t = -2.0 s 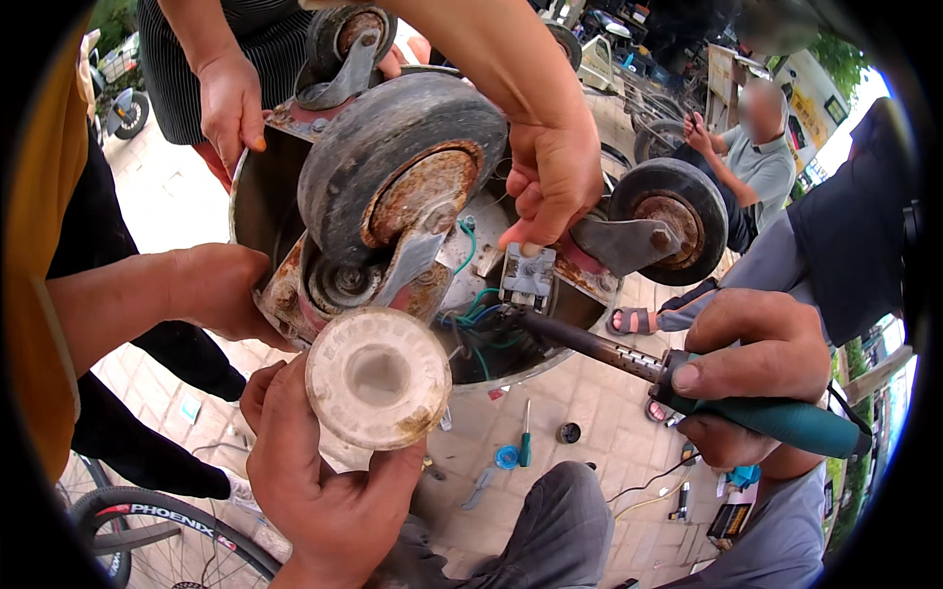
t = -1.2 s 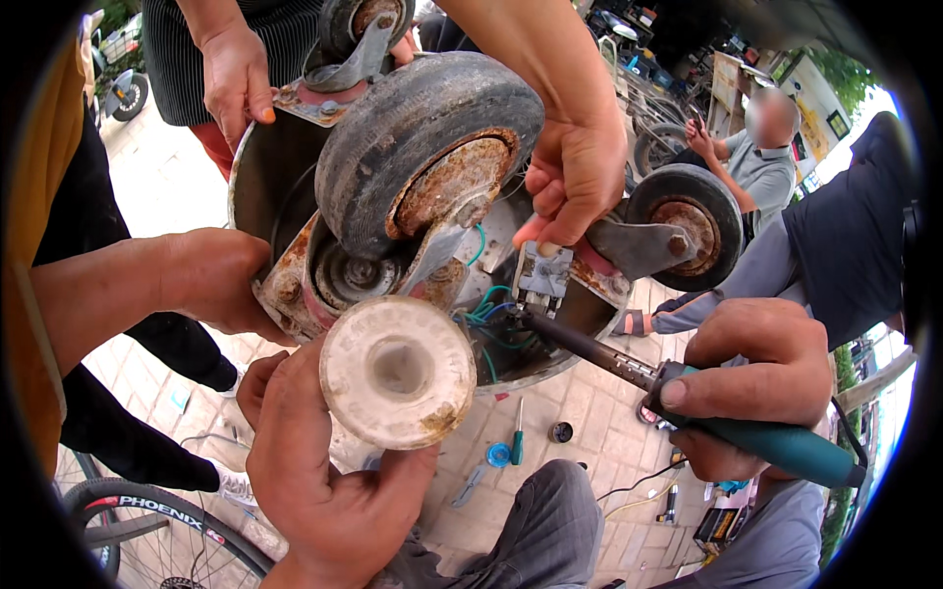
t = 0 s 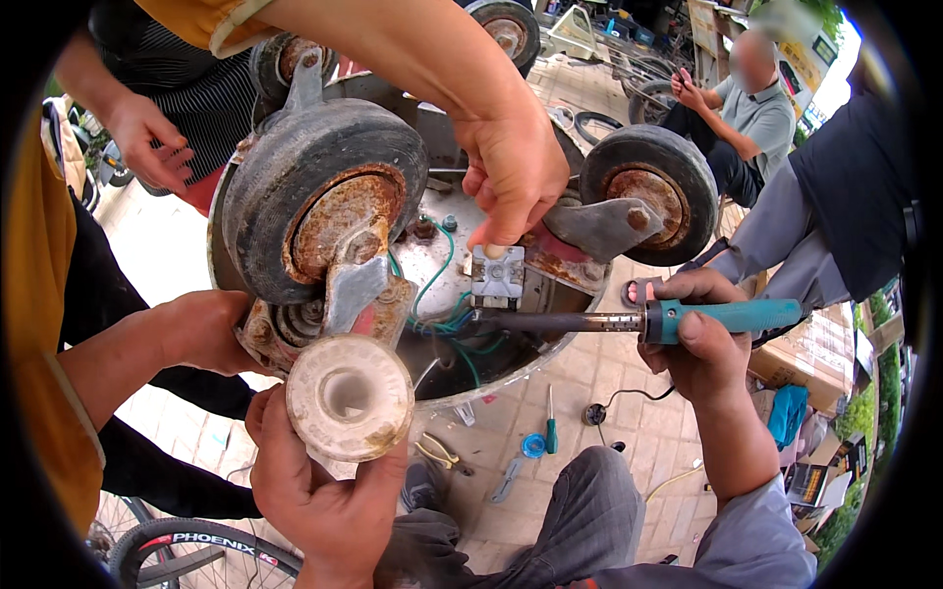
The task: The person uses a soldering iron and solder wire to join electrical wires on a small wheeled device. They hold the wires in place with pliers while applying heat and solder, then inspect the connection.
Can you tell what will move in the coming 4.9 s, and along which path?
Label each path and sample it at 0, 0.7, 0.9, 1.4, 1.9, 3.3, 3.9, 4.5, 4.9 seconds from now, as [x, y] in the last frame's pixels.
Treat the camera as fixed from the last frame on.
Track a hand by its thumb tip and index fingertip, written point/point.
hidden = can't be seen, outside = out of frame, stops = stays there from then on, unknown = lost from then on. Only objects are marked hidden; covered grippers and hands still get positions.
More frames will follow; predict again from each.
teal-handled soldering iron: [651, 321] [654, 320] [667, 318] [657, 320] [673, 325] [692, 421] [685, 416] [699, 410] [733, 398]
white spool of solder wire: [349, 399] [348, 401] [349, 400] [351, 401] [353, 402] [464, 513] stops
yellow-handled pliers: [441, 454] [441, 454] [441, 454] [441, 454] [441, 454] [441, 454] [459, 457] [493, 474] [454, 516]
right hand: [693, 319]/[659, 288] [696, 319]/[665, 286] [706, 316]/[672, 283] [695, 319]/[664, 285] [715, 331]/[679, 290] [721, 420]/[703, 399] [707, 417]/[695, 401] [726, 413]/[715, 398] [757, 402]/[743, 383]

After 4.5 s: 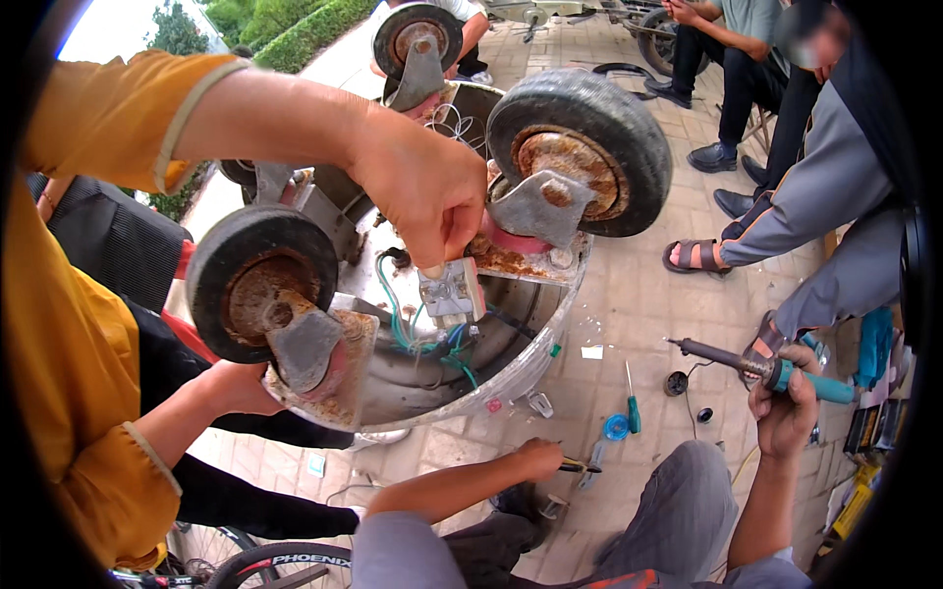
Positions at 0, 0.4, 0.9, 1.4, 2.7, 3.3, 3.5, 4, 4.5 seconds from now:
teal-handled soldering iron: [772, 373] [807, 352] [812, 370] [813, 378] [816, 379] [685, 435] [626, 420] [583, 416] [587, 417]
yellow-handled pliers: [570, 465] [384, 510] [344, 435] [345, 439] [384, 415] [377, 411] [370, 426] [338, 442] [336, 441]
left hand: [544, 470]/[544, 468] [338, 548]/[334, 500] [261, 467]/[259, 407] [275, 457]/[260, 414] [307, 457]/[293, 420] [307, 445]/[302, 407] [323, 424]/[316, 407] [314, 434]/[306, 415] [313, 428]/[306, 408]
right hand: [801, 373]/[789, 354] [835, 354]/[818, 331] [839, 370]/[821, 345] [842, 378]/[822, 351] [843, 381]/[825, 352] [692, 462]/[708, 415] [645, 440]/[644, 414] [610, 436]/[575, 439] [613, 437]/[577, 436]

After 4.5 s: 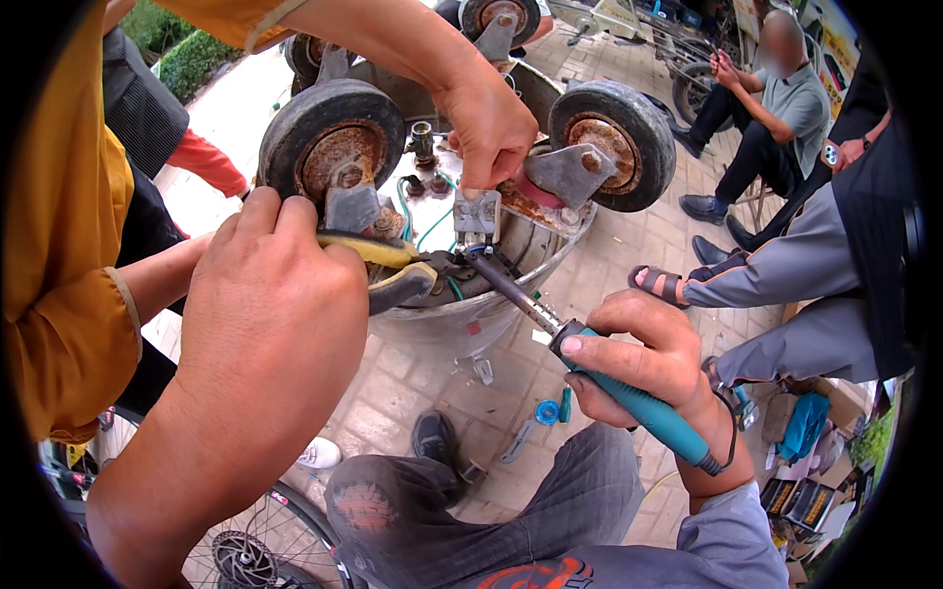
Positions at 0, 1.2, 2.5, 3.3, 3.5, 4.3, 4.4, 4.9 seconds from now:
teal-handled soldering iron: [569, 340] [573, 338] [573, 337] [575, 326] [573, 326] [577, 327] [580, 329] [588, 332]
left hand: [319, 296]/[315, 276] [302, 305]/[315, 276] [314, 297]/[322, 267] [309, 299]/[321, 280] [309, 296]/[318, 277] stops
right hand: [581, 372]/[566, 345] [583, 367]/[572, 342] [589, 365]/[571, 344] [597, 357]/[573, 334] [593, 355]/[574, 334] [595, 355]/[577, 332] stops

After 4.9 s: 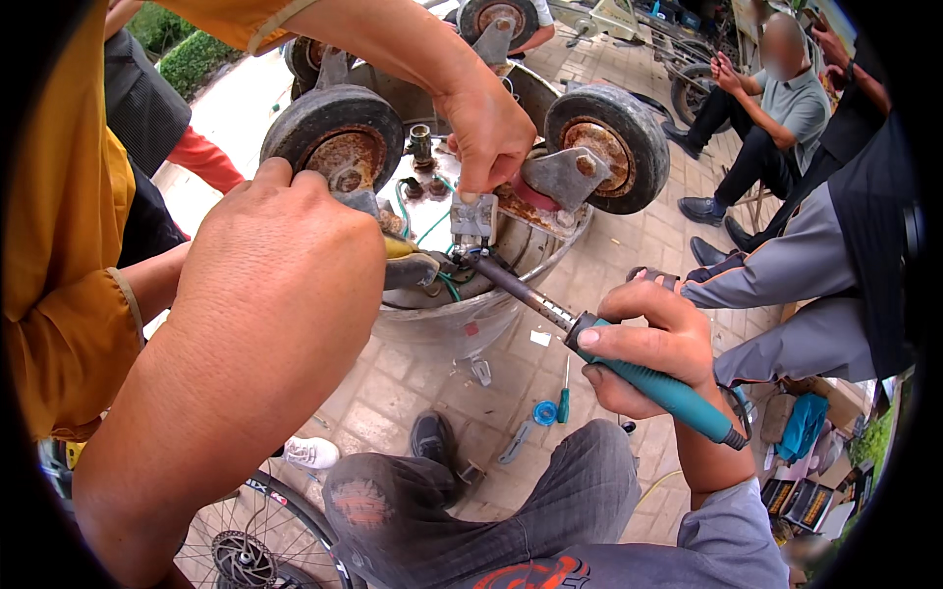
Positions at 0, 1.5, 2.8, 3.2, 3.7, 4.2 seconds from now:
teal-handled soldering iron: [584, 333] [693, 371] [701, 400] [701, 402] [703, 401] hidden
left hand: [307, 292]/[317, 272] [333, 294]/[324, 273] stops
right hand: [596, 356]/[579, 336] [699, 407]/[717, 366] [723, 407]/[716, 388] stops

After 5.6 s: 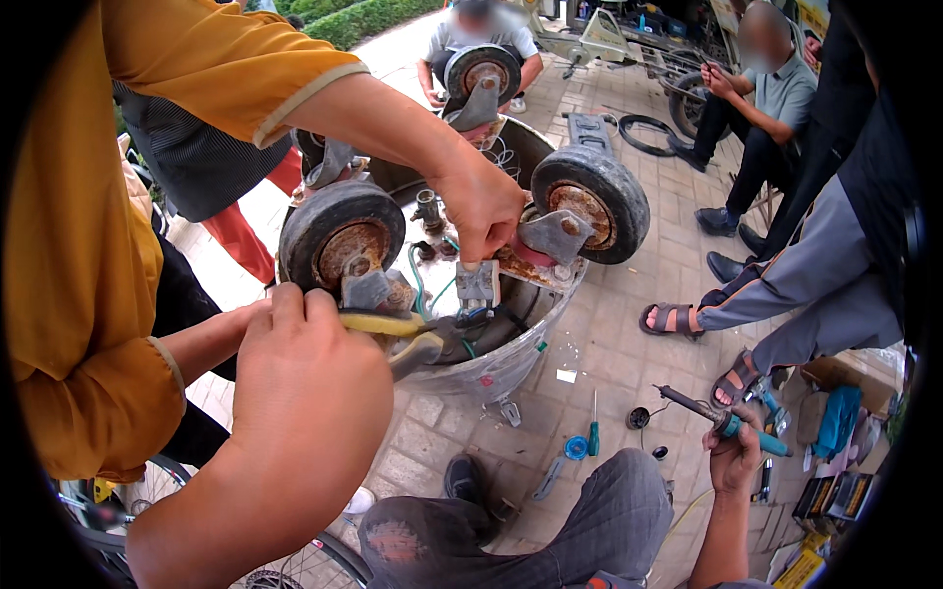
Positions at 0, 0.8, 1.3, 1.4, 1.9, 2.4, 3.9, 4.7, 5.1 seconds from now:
teal-handled soldering iron: [725, 421] [716, 426] [722, 441] [721, 436] [672, 422] [684, 431] [634, 467] [633, 347] [634, 350]
white spool of solder wire: [502, 509] [502, 509] [502, 509] [502, 509] [502, 509] [502, 509] [559, 527] [402, 369] [377, 357]
yellow-handled pliers: [413, 334] [401, 472] hidden hidden hidden [455, 445] stops
left hand: [342, 382]/[331, 365] [405, 484]/[383, 485] [468, 480]/[462, 472] [482, 474]/[479, 465] [510, 461]/[504, 461] [476, 479]/[467, 470] [570, 558]/[565, 486] [418, 392]/[378, 319] [400, 377]/[354, 307]
right hand: [746, 427]/[738, 405] [734, 426]/[728, 412] [739, 444]/[735, 429] [734, 440]/[732, 425] [671, 426]/[675, 420] [687, 437]/[689, 430] [596, 506]/[636, 487] [640, 386]/[651, 323] [651, 379]/[656, 314]

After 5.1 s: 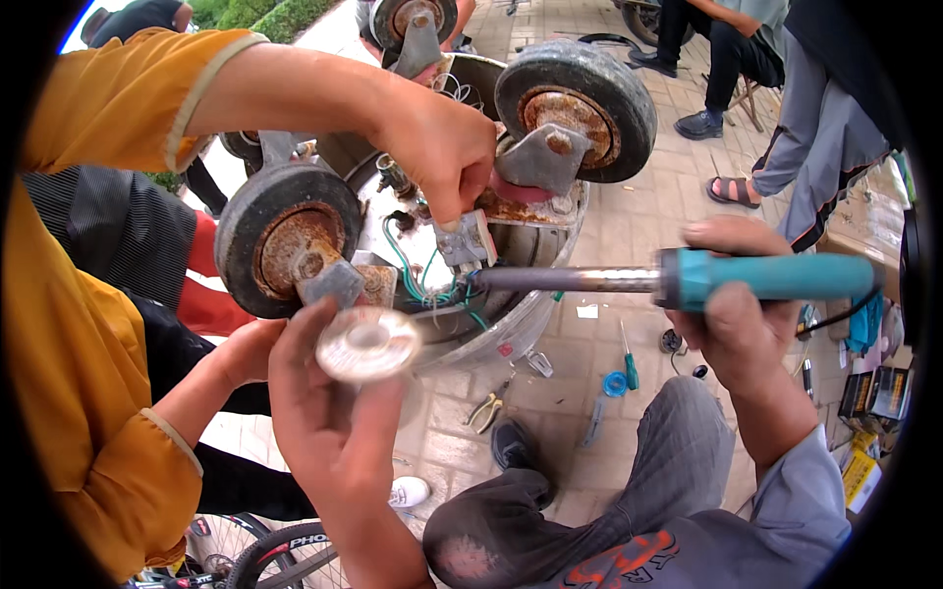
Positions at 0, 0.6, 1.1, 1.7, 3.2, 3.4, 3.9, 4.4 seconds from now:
teal-handled soldering iron: [670, 278] [639, 397] [711, 355] [649, 264] [619, 290] [621, 291] [623, 292] [624, 308]
white spool of solder wire: [368, 350] [545, 449] [490, 501] [391, 401] [389, 388] stops
left hand: [393, 373]/[322, 303] [561, 471]/[527, 387] [495, 529]/[455, 451] [408, 426]/[346, 355] [417, 410]/[346, 338] stops
right hand: [700, 314]/[687, 228] [605, 432]/[650, 408] [691, 411]/[731, 342] [670, 277]/[657, 222] [642, 320]/[635, 253] [643, 317]/[636, 254] [640, 318]/[634, 255] [638, 338]/[634, 276]

